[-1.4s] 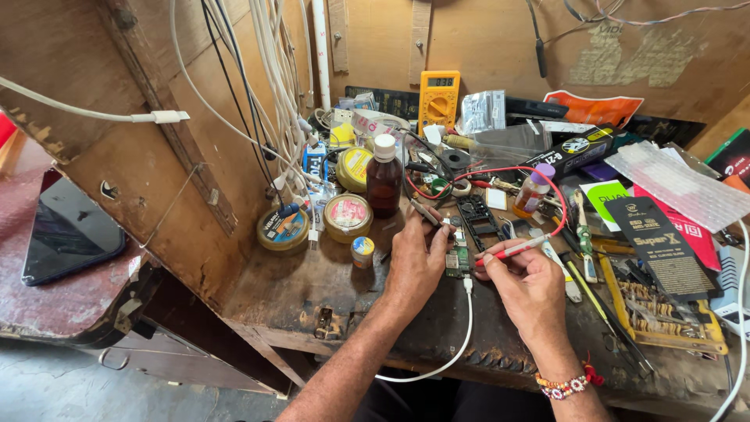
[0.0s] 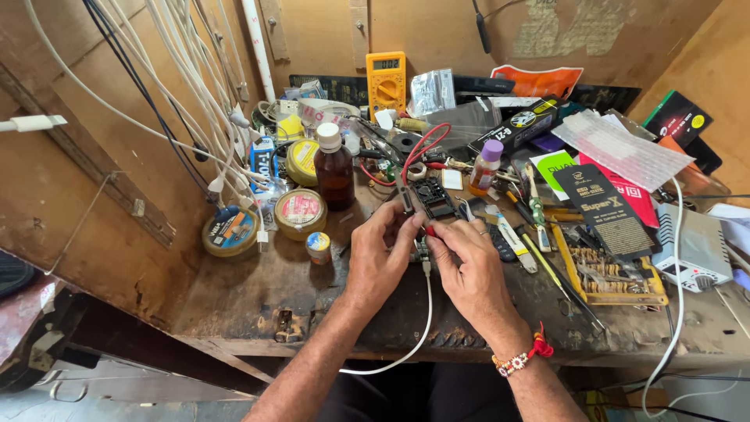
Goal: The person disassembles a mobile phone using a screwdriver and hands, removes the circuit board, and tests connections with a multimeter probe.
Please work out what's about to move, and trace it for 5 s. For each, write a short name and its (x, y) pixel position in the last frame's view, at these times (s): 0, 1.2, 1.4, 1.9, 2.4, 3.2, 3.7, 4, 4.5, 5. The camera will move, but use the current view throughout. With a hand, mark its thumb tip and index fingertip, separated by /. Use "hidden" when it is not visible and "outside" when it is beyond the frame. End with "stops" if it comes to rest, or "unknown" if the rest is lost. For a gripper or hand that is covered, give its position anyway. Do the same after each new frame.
red multimeter probe: (424, 223) (437, 154) (436, 155) (441, 165) stops
black multimeter probe: (408, 205) (423, 155) (424, 159) stops
left hand: (420, 217)/(416, 209) (469, 202)/(425, 156) (500, 213)/(443, 166) (506, 231)/(481, 176) (543, 272)/(526, 237) (507, 287)/(511, 255) (500, 277)/(505, 253) (494, 277)/(497, 254) (494, 280)/(500, 258) (517, 252)/(519, 214)
right hand: (431, 237)/(431, 223) (510, 214)/(505, 215) (507, 216)/(505, 216) (531, 212)/(528, 208) (543, 262)/(550, 246) (518, 277)/(531, 256) (527, 264)/(536, 252) (528, 265)/(537, 255) (527, 266)/(542, 255) (549, 234)/(573, 216)

